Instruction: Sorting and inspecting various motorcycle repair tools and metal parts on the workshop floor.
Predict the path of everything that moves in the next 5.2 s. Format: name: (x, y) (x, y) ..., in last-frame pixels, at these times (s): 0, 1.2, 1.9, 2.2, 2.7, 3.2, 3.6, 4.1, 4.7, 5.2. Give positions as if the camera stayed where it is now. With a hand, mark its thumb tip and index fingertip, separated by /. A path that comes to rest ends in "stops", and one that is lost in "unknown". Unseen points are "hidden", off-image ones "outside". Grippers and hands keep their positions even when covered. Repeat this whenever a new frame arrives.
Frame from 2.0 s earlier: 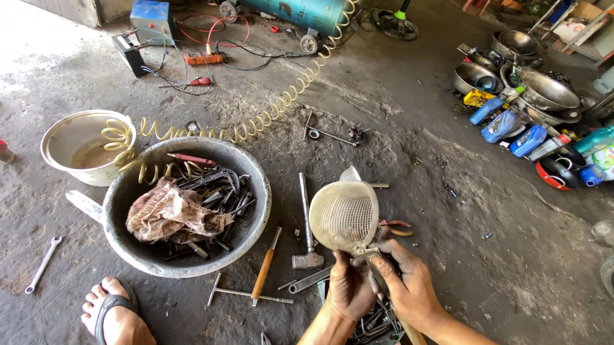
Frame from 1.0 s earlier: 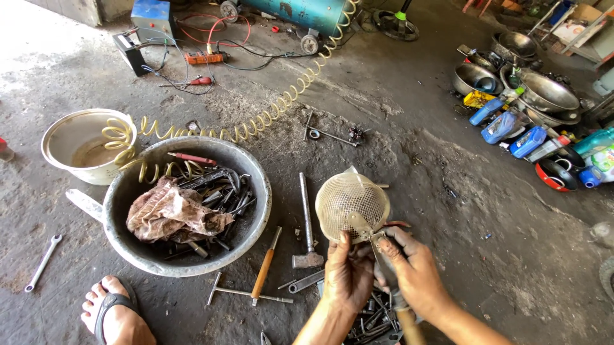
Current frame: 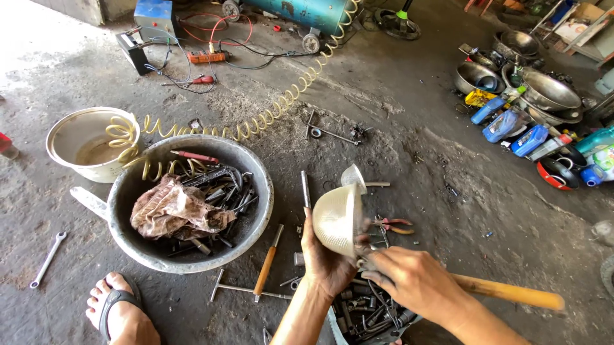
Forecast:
mesh strainer with wooden handle: (345, 230) (328, 257) (326, 256) (327, 254) (344, 226) (354, 222) (349, 226) (355, 227) (353, 229) (350, 226)
left hand: (302, 210)/(355, 203) (290, 216)/(344, 199) (294, 220)/(345, 207) (292, 222)/(338, 205) (315, 213)/(347, 219) (337, 226)/(344, 211) (326, 227)/(336, 216) (330, 228)/(340, 220) (327, 236)/(348, 221) (322, 232)/(348, 221)
right hand: (370, 278)/(371, 259) (372, 292)/(367, 263) (363, 287)/(376, 267) (361, 285)/(370, 265) (363, 263)/(361, 246) (376, 237)/(368, 243) (365, 246)/(368, 237) (371, 248)/(374, 239) (381, 233)/(371, 238) (369, 243)/(360, 245)

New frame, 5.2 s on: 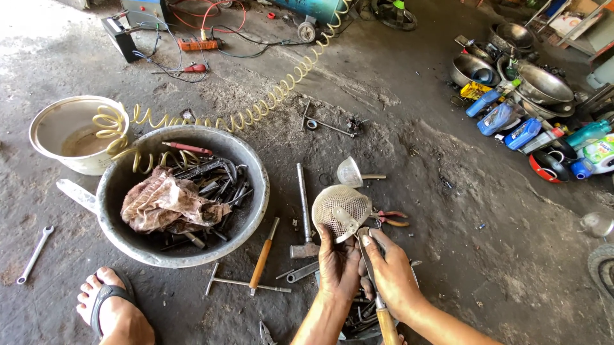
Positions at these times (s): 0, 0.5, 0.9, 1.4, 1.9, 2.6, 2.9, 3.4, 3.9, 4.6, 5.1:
mesh strainer with wooden handle: (347, 222) (348, 220) (354, 222) (354, 223) (362, 214) (351, 211) (325, 200) (305, 208) (308, 215) (304, 206) (293, 209)
left hand: (319, 228)/(345, 217) (319, 219)/(338, 212) (331, 221)/(347, 217) (346, 222)/(351, 213) (367, 233)/(366, 226) (351, 227)/(349, 219) (323, 213)/(321, 208) (300, 219)/(298, 211) (303, 228)/(303, 225) (298, 216)/(297, 216) (290, 220)/(287, 219)
right hand: (366, 239)/(358, 241) (362, 242)/(357, 243) (372, 229)/(358, 236) (377, 228)/(366, 236) (381, 226)/(367, 228) (366, 231)/(355, 236) (371, 230)/(359, 241) (377, 212)/(371, 222) (370, 236)/(373, 237) (337, 217)/(336, 216) (343, 224)/(341, 222)

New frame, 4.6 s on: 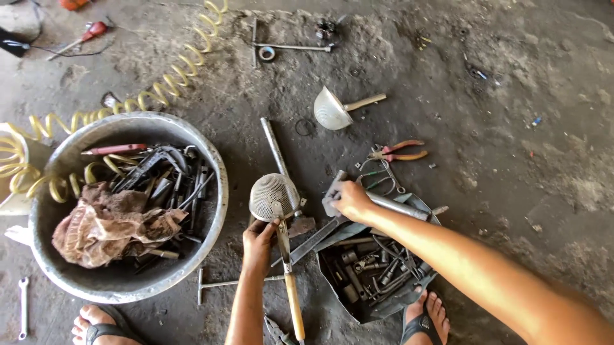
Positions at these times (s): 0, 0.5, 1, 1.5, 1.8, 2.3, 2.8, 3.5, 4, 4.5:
mesh strainer with wooden handle: (276, 211) (268, 213) (267, 215) (260, 224) stops
small flat gray metal plate: (331, 204) (335, 215) (327, 218) (308, 236) (305, 235) (314, 245) (320, 235) (321, 232) (315, 240) (315, 243)
left hand: (276, 221)/(277, 218) (271, 225)/(270, 219) (266, 232)/(258, 236) (305, 239)/(305, 231) (295, 236)/(302, 236) (303, 234)/(315, 234) (308, 235)/(317, 236) (317, 242)/(318, 234) (315, 244)/(312, 239) (315, 247)/(312, 242)
right hand: (329, 204)/(328, 201) (338, 211)/(337, 207) (328, 210)/(331, 210) (309, 229)/(314, 232) (306, 244)/(310, 235) (311, 255)/(318, 246) (322, 246)/(323, 230) (323, 241)/(325, 231) (323, 244)/(325, 233) (324, 247)/(327, 237)

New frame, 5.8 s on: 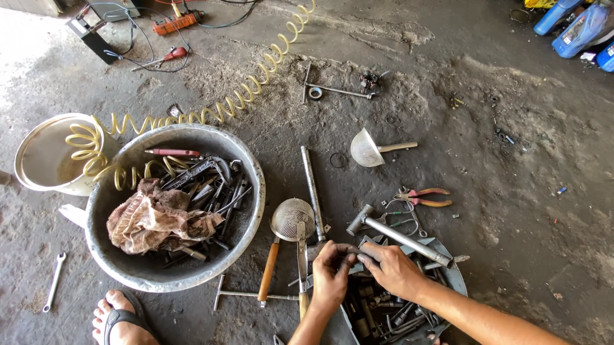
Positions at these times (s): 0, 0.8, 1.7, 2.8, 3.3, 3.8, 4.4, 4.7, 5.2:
mesh strainer with short metal handle: (369, 149) (369, 149) (369, 149) (360, 272) (352, 287) (352, 271) (349, 224) (355, 222) (350, 229)
small flat gray metal plate: (355, 251) (354, 252) (335, 213) (335, 213) (335, 213) (335, 213) hidden hidden hidden
left hand: (354, 256)/(354, 251) (346, 251)/(347, 248) (334, 237)/(336, 235) (344, 256)/(344, 233) (362, 266)/(358, 249) (347, 256)/(350, 251) (349, 259)/(356, 252) (358, 258)/(353, 248) (321, 243)/(315, 211)
right hand: (360, 258)/(365, 255) (362, 258)/(363, 264) (371, 171)/(383, 148) (398, 278)/(379, 258) (362, 238)/(361, 223) (371, 208)/(370, 215) (381, 261)/(388, 251) (379, 258)/(373, 248) (378, 261)/(372, 258)

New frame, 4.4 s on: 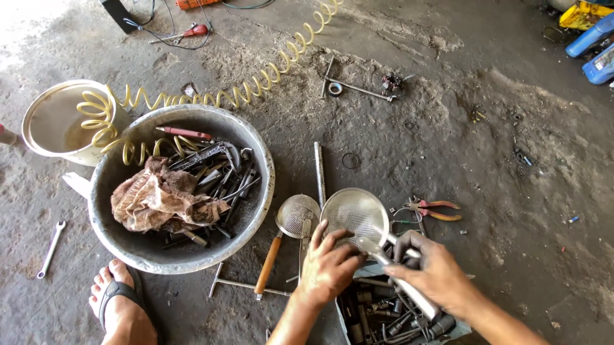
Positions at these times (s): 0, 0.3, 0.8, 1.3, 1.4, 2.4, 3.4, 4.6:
left hand: (355, 262)/(363, 256) (366, 263)/(362, 252) (329, 244)/(324, 209) (329, 245)/(322, 206) (329, 245)/(322, 207) (318, 253)/(317, 206) (314, 238)/(324, 210) (342, 240)/(331, 211)
right hand: (388, 268)/(396, 258) (386, 264)/(380, 252) (386, 267)/(379, 263) (387, 266)/(380, 260) (387, 267)/(381, 264) (395, 264)/(380, 245) (391, 272)/(397, 233) (374, 254)/(365, 255)

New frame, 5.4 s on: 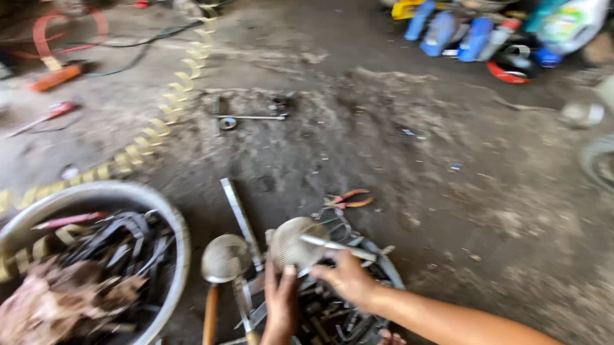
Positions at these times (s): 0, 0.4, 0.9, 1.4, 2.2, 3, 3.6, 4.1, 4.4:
mesh strainer with short metal handle: (302, 248) (345, 212) (350, 211) (339, 215) (321, 217) (371, 191) (354, 194) (322, 208) (315, 206)
loose wooden handle with metal tang: (210, 312) (210, 312) (208, 299) outside (268, 330) (294, 303) (310, 322) (329, 326) (324, 321)
left hand: (289, 266)/(277, 243) (332, 299)/(330, 290) (219, 300)/(211, 303) outside outside/(282, 317) (299, 305)/(289, 273) (317, 331)/(316, 312) outside/(334, 322) (339, 334)/(332, 312)
right hand: (311, 270)/(308, 263) (348, 231)/(347, 228) (355, 226)/(355, 223) (347, 229)/(345, 229) (335, 231)/(326, 234) (359, 211)/(359, 198) (359, 223)/(359, 202) (334, 237)/(330, 215) (330, 238)/(327, 215)

